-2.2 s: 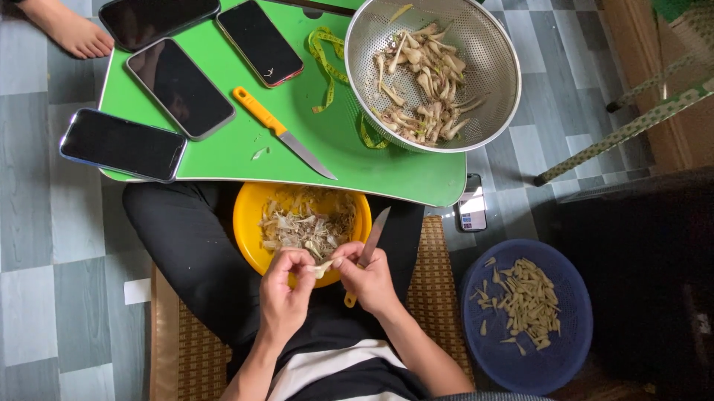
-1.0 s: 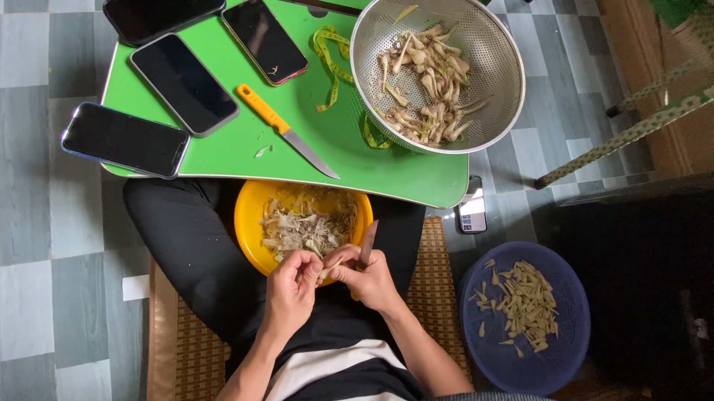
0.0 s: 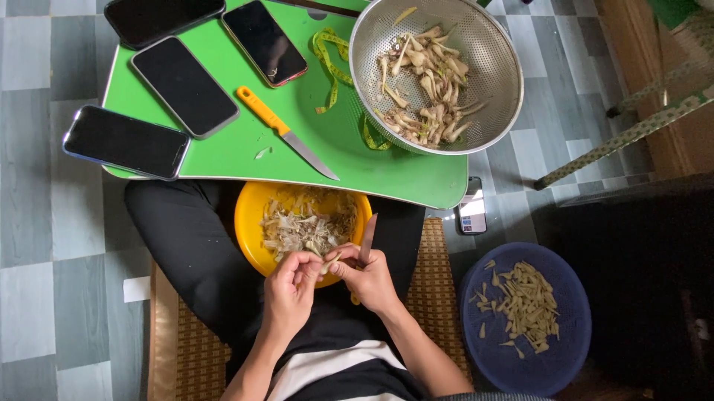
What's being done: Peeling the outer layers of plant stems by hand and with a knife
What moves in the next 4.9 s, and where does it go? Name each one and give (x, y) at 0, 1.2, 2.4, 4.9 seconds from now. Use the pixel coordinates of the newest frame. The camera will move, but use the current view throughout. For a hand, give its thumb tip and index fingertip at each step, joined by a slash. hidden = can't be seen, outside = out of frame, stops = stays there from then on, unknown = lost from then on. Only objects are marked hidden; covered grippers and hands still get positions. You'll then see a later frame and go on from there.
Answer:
right hand: (329, 266)/(328, 263) (331, 261)/(320, 255) (331, 260)/(326, 254) (336, 251)/(339, 255)

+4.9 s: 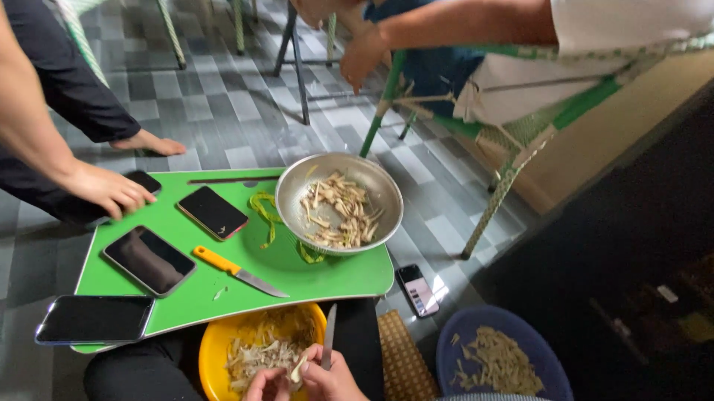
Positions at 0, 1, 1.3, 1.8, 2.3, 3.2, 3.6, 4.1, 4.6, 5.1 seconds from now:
yellow-handled paring knife: (328, 348) (360, 228) (368, 201) (339, 197) (302, 339) (280, 365) (270, 376) (278, 381) (282, 378) (315, 400)
pale bulb stem: hidden hidden hidden hidden (265, 370) (260, 378) (257, 386) (263, 389) (266, 387) (263, 375)
right hand: (300, 365)/(304, 369) (343, 194)/(349, 194) (332, 210)/(335, 204) (349, 208)/(350, 204) (307, 349)/(290, 348) (297, 378)/(287, 353) (282, 393)/(271, 367) (289, 391)/(276, 364) (291, 385)/(278, 367) (303, 373)/(285, 359)

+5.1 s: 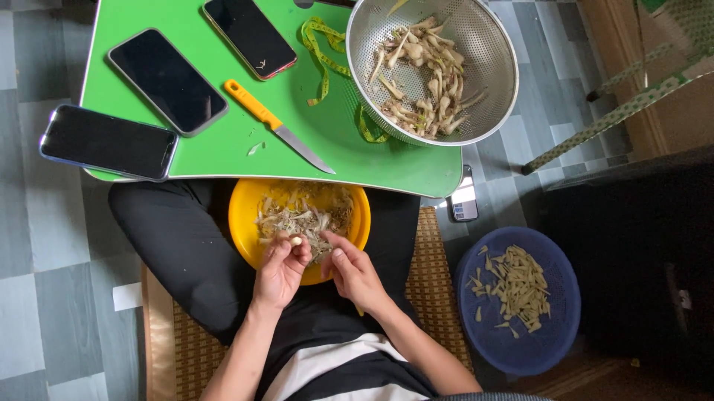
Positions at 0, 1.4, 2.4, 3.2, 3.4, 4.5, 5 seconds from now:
yellow-handled paring knife: (346, 278) (344, 254) (347, 249) (342, 257) (338, 261) hidden hidden
pale bulb stem: (296, 241) (316, 253) (325, 253) (332, 257) (330, 269) hidden hidden
left hand: (290, 242)/(291, 242) (306, 250)/(307, 249) (313, 260)/(312, 260) (333, 258)/(332, 260) (333, 262)/(333, 270) unknown
right hand: (337, 251)/(321, 232) (324, 256)/(323, 249) (335, 247)/(322, 258) (326, 255)/(329, 280) (326, 260)/(332, 285) unknown

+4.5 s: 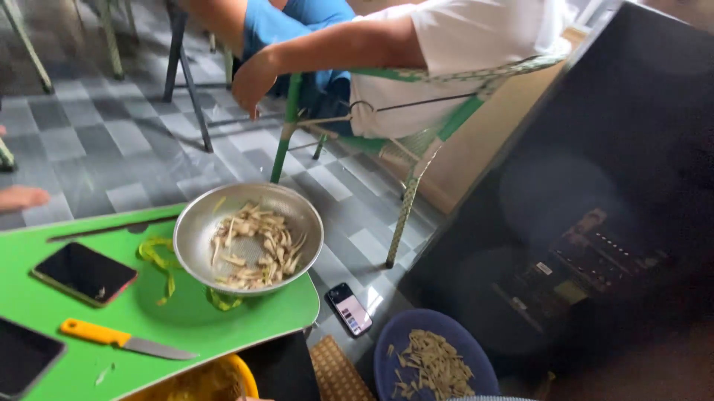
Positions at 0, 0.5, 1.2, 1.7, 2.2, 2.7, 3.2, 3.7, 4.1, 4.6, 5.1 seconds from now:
yellow-handled paring knife: hidden hidden (272, 396) (263, 396) outside (264, 397) outside outside outside outside outside

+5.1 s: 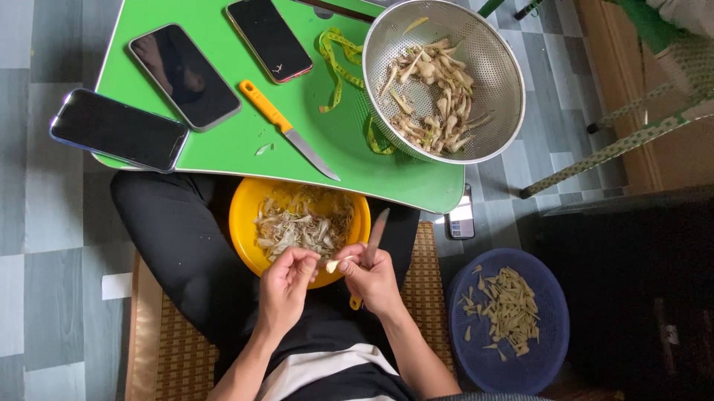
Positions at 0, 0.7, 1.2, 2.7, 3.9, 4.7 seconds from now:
yellow-handled paring knife: (370, 254) (332, 280) (331, 284) hidden (359, 222) (359, 239)
yellow plastic bowl: (299, 228) (299, 228) (299, 228) (299, 228) (299, 230) (296, 250)
left hand: (313, 261)/(318, 263) (322, 277)/(319, 269) (319, 278)/(320, 268) (307, 261)/(309, 267) (294, 231)/(298, 221) (292, 265)/(311, 244)
right hand: (340, 261)/(336, 261) (348, 288)/(333, 265) (338, 293)/(328, 273) (344, 276)/(347, 273) (353, 237)/(372, 212) (355, 259)/(360, 234)

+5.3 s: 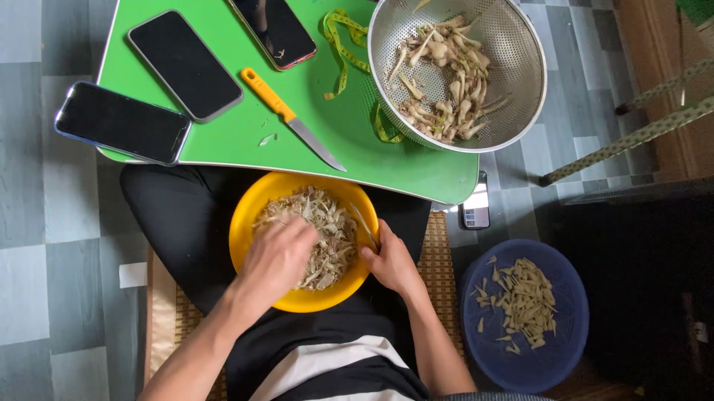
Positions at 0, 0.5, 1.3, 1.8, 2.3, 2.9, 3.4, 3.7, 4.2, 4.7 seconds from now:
yellow-handled paring knife: (368, 233) (368, 232) (382, 237) (397, 237) (374, 260) (370, 264) (374, 261) (375, 264) (381, 257) (413, 247)
pale bulb stem: hidden hidden (345, 252) (352, 244) (346, 262) (340, 271) (342, 268) (343, 265) (343, 266) (375, 252)
left hand: (306, 248)/(316, 242) (306, 223)/(322, 213) (344, 257)/(348, 245) (340, 259)/(343, 257) (343, 260)/(344, 253) (338, 260)/(336, 262) (339, 261)/(336, 265) (343, 268)/(334, 269) (333, 270)/(322, 276) (322, 268)/(330, 263)
right hand: (364, 252)/(369, 226) (363, 251)/(364, 230) (351, 245)/(349, 237) (368, 239)/(368, 240) (354, 256)/(350, 269) (342, 272)/(341, 276) (349, 268)/(345, 263) (345, 270)/(344, 262) (351, 257)/(349, 261) (387, 241)/(381, 242)

